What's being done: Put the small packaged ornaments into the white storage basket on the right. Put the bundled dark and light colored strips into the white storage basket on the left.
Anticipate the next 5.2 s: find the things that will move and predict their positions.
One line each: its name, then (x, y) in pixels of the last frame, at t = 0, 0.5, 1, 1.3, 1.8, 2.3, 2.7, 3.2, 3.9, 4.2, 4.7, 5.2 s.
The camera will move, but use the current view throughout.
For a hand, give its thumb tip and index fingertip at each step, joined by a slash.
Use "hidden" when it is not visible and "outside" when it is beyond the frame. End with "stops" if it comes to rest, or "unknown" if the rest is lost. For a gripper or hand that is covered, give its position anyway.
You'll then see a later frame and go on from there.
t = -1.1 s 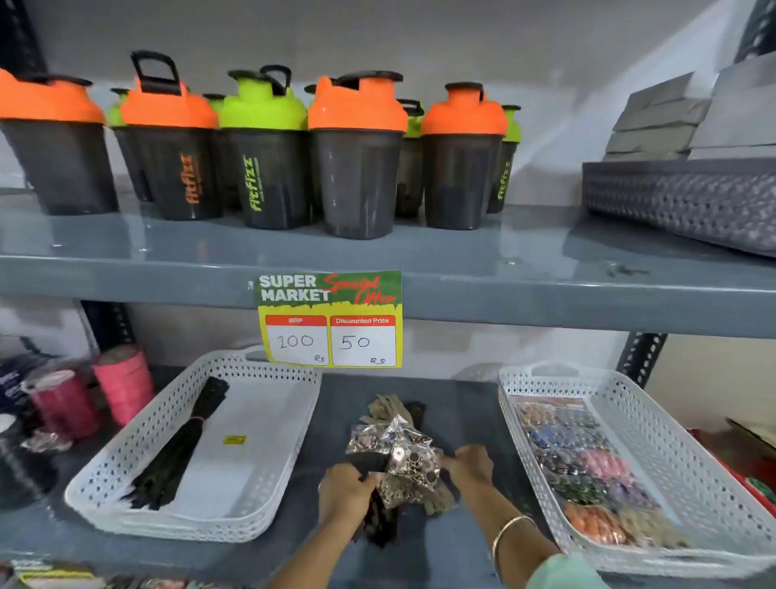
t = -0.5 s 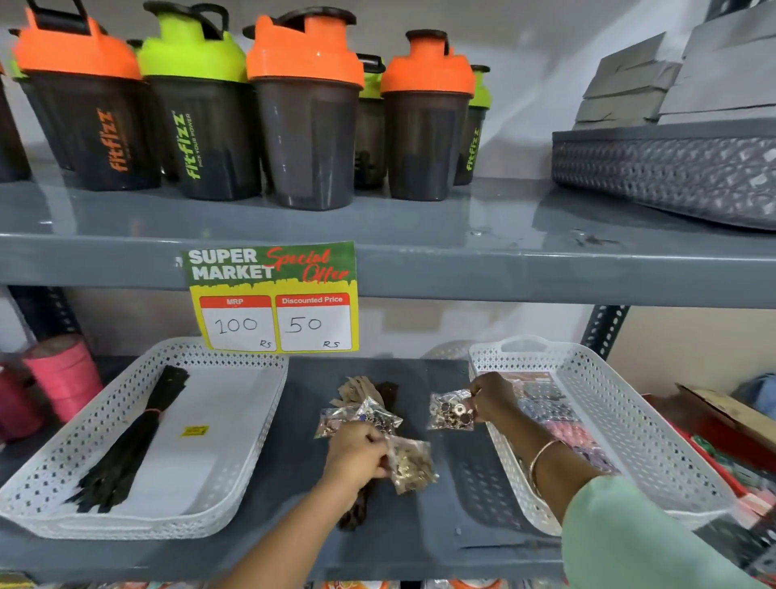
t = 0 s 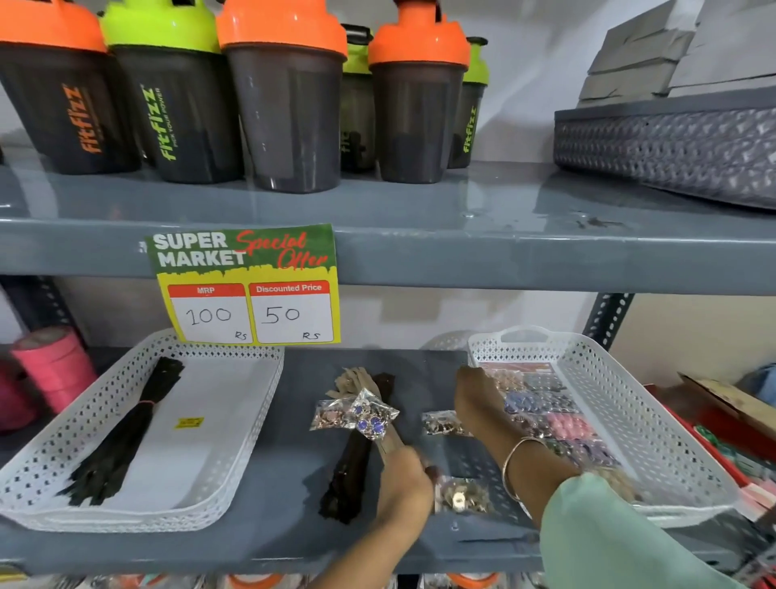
packet of gold ornaments: (462, 495) (462, 495) (462, 495) (462, 495) (462, 495) (462, 495) (462, 495) (462, 495) (462, 495) (468, 498) (462, 498) (457, 480)
packet of blue-stone ornaments: (372, 417) (368, 413) (429, 416) (458, 452) (440, 456) (440, 456) (440, 456) (440, 456) (449, 462) (453, 466) (469, 427) (615, 439)
packet of rose-gold ornaments: (332, 414) (341, 410) (360, 376) (438, 406) (440, 410) stops
bundle of dark brown strips: (354, 459) (354, 459) (354, 459) (354, 459) (354, 459) (335, 442) (278, 440) (285, 458) (289, 450) stops
bundle of beige strips: (384, 437) (384, 437) (384, 437) (384, 437) (384, 437) (386, 429) (350, 414) (328, 452) (320, 447) stops
left hand: (409, 462)/(424, 470) (337, 402)/(338, 403) (354, 372)/(357, 368) (428, 389)/(426, 386) (339, 388)/(343, 397) (355, 429)/(369, 426) (293, 402)/(299, 394) (283, 435)/(287, 435) (441, 477)/(422, 475) (441, 488)/(435, 484) (453, 490)/(428, 469) (447, 463)/(442, 453)
right hand: (464, 379)/(462, 381) (394, 411)/(396, 411) (451, 402)/(452, 408) (479, 415)/(473, 422) (414, 407)/(405, 415) (372, 407)/(378, 403) (343, 381)/(347, 360) (330, 432)/(336, 428) (474, 434)/(468, 436) (471, 435)/(465, 428) (473, 417)/(476, 404) (619, 427)/(600, 423)

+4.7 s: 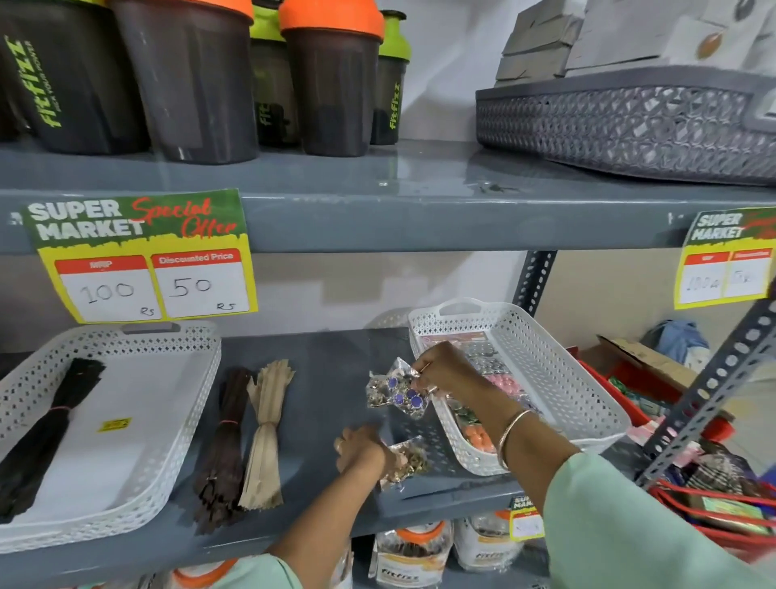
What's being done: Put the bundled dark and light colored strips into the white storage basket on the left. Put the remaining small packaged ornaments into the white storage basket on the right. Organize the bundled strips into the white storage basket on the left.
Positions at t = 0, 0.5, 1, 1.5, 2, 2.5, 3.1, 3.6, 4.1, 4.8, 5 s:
packet of gold ornaments: (406, 460) (397, 443) (489, 436) (486, 428) stops
packet of blue-stone ornaments: (405, 391) (526, 388) (541, 429) stops
packet of bronze ring ornaments: (380, 393) (380, 393) (380, 393) (380, 393) (380, 393) (397, 394) (486, 346) (515, 394) stops
packet of rose-gold ornaments: (378, 387) (378, 387) (378, 387) (378, 387) (378, 387) (386, 389) (420, 353) (481, 395) stops
left hand: (399, 456)/(375, 440) (392, 431)/(386, 421) (490, 419)/(473, 396) (452, 361)/(452, 361) (366, 375)/(370, 373) (381, 400)/(371, 390) (417, 349)/(417, 339) (452, 376)/(450, 367) (452, 355)/(445, 334) (230, 440)/(238, 414) (238, 449)/(243, 418)
right hand: (414, 385)/(416, 373) (539, 380)/(524, 378) (544, 413)/(536, 411) (515, 368)/(508, 360) (389, 371)/(388, 360) (388, 382)/(394, 372) (493, 337)/(486, 335) (527, 380)/(519, 381) (499, 336)/(494, 326) (263, 427)/(280, 420) (275, 425)/(277, 429)

